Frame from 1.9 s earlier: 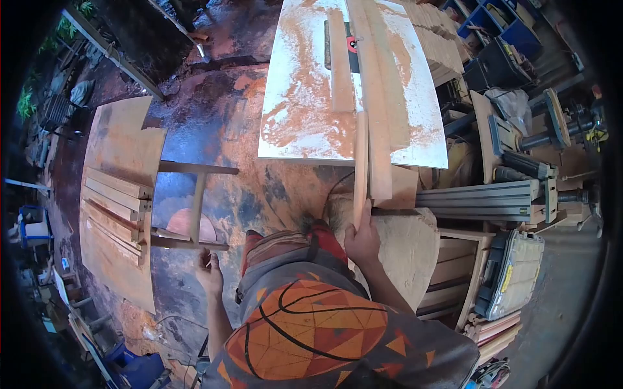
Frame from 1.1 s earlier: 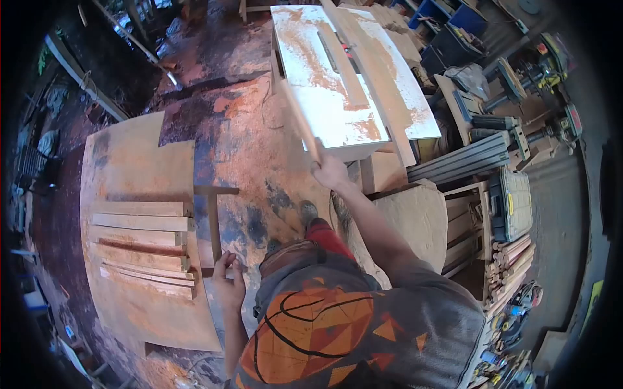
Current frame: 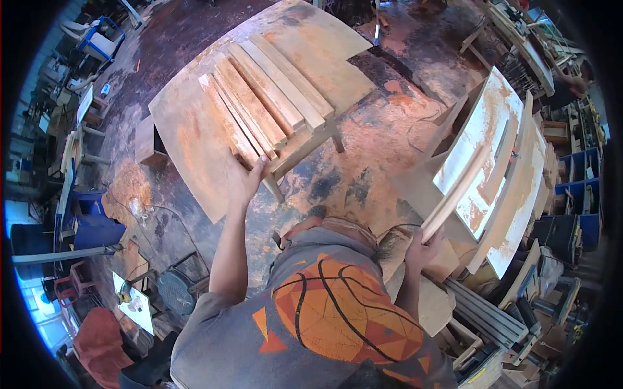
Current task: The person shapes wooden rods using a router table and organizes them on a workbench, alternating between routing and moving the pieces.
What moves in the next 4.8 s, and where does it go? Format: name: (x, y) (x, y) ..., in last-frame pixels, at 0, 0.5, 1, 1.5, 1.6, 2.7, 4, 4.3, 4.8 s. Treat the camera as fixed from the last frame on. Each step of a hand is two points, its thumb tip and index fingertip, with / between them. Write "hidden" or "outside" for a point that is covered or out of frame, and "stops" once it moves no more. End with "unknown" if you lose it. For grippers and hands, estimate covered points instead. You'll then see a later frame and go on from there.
rounded wooden push stick: (456, 195) (450, 233) (448, 239) (401, 171) (389, 153) (423, 223) (423, 214) (431, 246) (423, 241)
grooved wooden strip: (228, 122) (230, 119) (242, 117) (231, 93) (230, 87) (226, 112) (306, 34) (388, 97) (367, 87)
left hand: (263, 160)/(232, 149) (280, 135)/(245, 123) (298, 149)/(260, 122) (290, 106)/(259, 95) (289, 101)/(258, 90) (228, 121)/(232, 106) (320, 43)/(311, 23) (390, 110)/(399, 92) (373, 105)/(377, 87)
right hand: (422, 231)/(442, 221) (421, 271)/(440, 261) (420, 278)/(439, 268) (386, 226)/(404, 209) (375, 213)/(393, 195) (384, 264)/(406, 255) (385, 263)/(409, 254) (385, 279)/(407, 275) (379, 278)/(398, 276)

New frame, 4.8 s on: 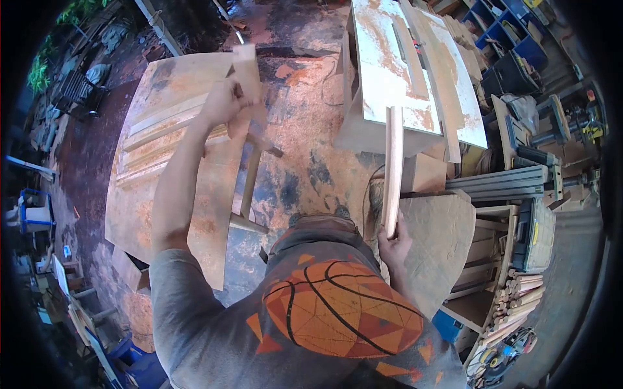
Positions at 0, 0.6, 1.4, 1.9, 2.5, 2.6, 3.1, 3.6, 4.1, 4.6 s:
rounded wooden push stick: (393, 171) (359, 169) (351, 120) (392, 164) (448, 167) (453, 157) (475, 160) (465, 157) (455, 129) (458, 134)
grooved wooden strip: (249, 89) (285, 95) (330, 135) (289, 75) (364, 113) (380, 114) (429, 114) (434, 106) stops
left hand: (262, 99)/(255, 83) (269, 57)/(281, 68) (321, 92)/(329, 96) (300, 76)/(288, 64) (377, 120)/(393, 109) (395, 121)/(412, 112) (440, 123)/(448, 129) (374, 78)/(368, 67) (384, 73)/(386, 75) (394, 76)/(396, 79)
right hand: (382, 229)/(397, 214) (377, 237)/(385, 212) (366, 188)/(375, 160) (388, 214)/(403, 196) (435, 216)/(450, 204) (440, 204)/(453, 193) (462, 198)/(474, 190) (454, 196)/(466, 188) (444, 157)/(460, 150) (446, 154)/(462, 154)

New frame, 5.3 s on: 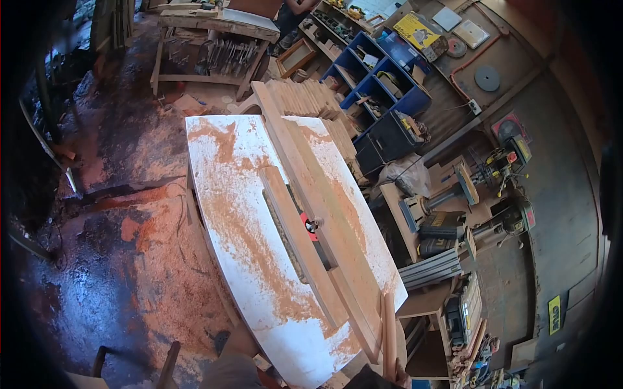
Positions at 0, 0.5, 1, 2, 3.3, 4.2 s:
rounded wooden push stick: (389, 336) (390, 340) (393, 344) (416, 379) (412, 368) (410, 364)
grooved wooden strip: (354, 311) (354, 311) (354, 311) (350, 318) (358, 308) (340, 291)
left hand: (288, 284)/(289, 281) (283, 285)/(284, 282) (248, 381)/(244, 372) (386, 362)/(382, 343) unknown
right hand: (387, 375)/(398, 358) (388, 378)/(399, 361) (395, 383)/(403, 367) outside outside/(431, 380) (431, 388)/(433, 377)

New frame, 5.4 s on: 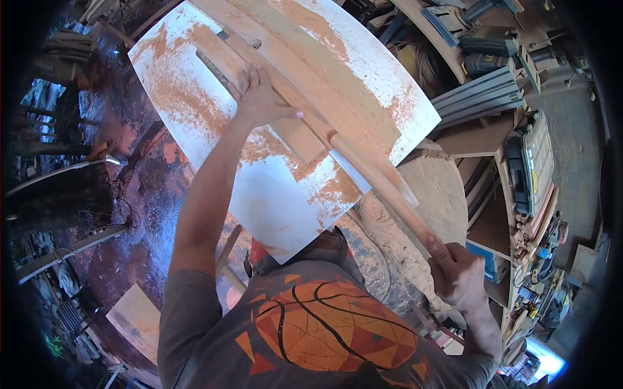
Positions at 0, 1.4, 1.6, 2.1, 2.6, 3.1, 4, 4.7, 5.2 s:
rounded wooden push stick: (387, 194) (321, 113) (310, 103) (282, 77) (250, 54) outside (437, 84) (460, 227) (414, 257)
grooved wooden strip: (277, 85) (230, 40) (223, 34) (210, 27) (194, 19) (185, 2) (138, 10) (332, 143) (326, 153)
left hand: (300, 118)/(257, 68) (249, 66)/(219, 30) (243, 61)/(215, 26) (231, 47)/(205, 19) (215, 35)/(200, 13) (191, 3)/(176, 3) (143, 8)/(152, 5) (333, 157)/(342, 117) (344, 165)/(303, 114)
right hand: (437, 263)/(431, 237) (384, 185)/(367, 149) (369, 170)/(357, 137) (340, 138)/(321, 106) (296, 103)/(284, 75) (239, 17)/outside (442, 208)/(460, 182) (439, 298)/(454, 284) (437, 309)/(442, 294)

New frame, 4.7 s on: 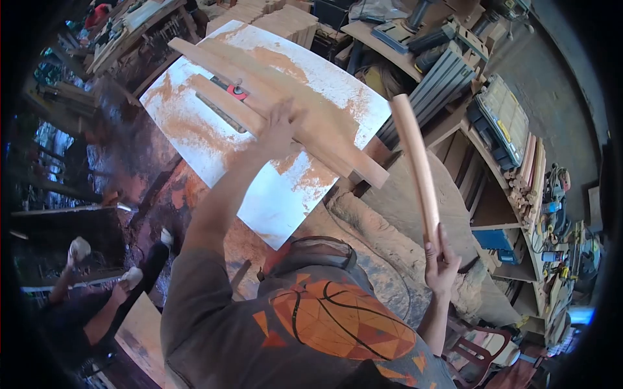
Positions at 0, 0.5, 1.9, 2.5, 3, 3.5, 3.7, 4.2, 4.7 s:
rounded wooden push stick: (421, 167) (393, 213) (360, 167) (352, 156) (333, 143) (321, 133) (317, 131) (298, 118) (278, 105)
grooved wooden strip: (300, 136) (292, 137) (267, 106) (251, 98) (244, 92) (236, 90) (232, 89) (223, 82) (215, 76)
left hand: (303, 147)/(303, 115) (314, 154)/(277, 122) unknown
right hand: (430, 244)/(440, 226) (436, 262)/(434, 241) (416, 211)/(402, 186) (407, 196)/(390, 171) (388, 183)/(372, 157) (372, 167)/(353, 142) (367, 164)/(349, 139) (347, 147)/(328, 126) (325, 130)/(308, 110)

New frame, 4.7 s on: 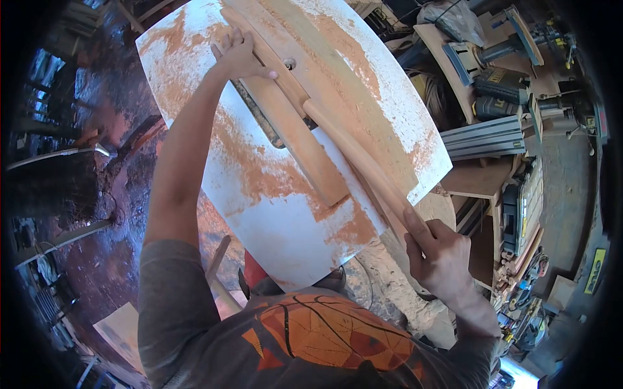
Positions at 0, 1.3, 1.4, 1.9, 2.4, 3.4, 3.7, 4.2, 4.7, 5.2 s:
rounded wooden push stick: (362, 161) (318, 100) (312, 95) (265, 6) (432, 127) (464, 203) (439, 237) (447, 285) (425, 308) (425, 294)
grooved wooden strip: (265, 55) (235, 22) (231, 18) outside (208, 2) (171, 27) (291, 165) (362, 192) (375, 225) (367, 208)
left hand: (273, 80)/(245, 31) (246, 45)/(226, 8) (244, 41)/(226, 6) outside (211, 3)/outside (177, 29)/(175, 28) (300, 168)/(290, 150) (385, 202)/(358, 182) (370, 220)/(343, 171) (368, 214)/(336, 159)
right hand: (414, 239)/(409, 210) (371, 175)/(364, 143) (366, 167)/(357, 133) (305, 56)/(302, 32) (442, 221)/(455, 193) (451, 282)/(466, 265) (432, 310)/(446, 295) (430, 336)/(441, 324) (432, 347)/(440, 337) (439, 334)/(443, 325)

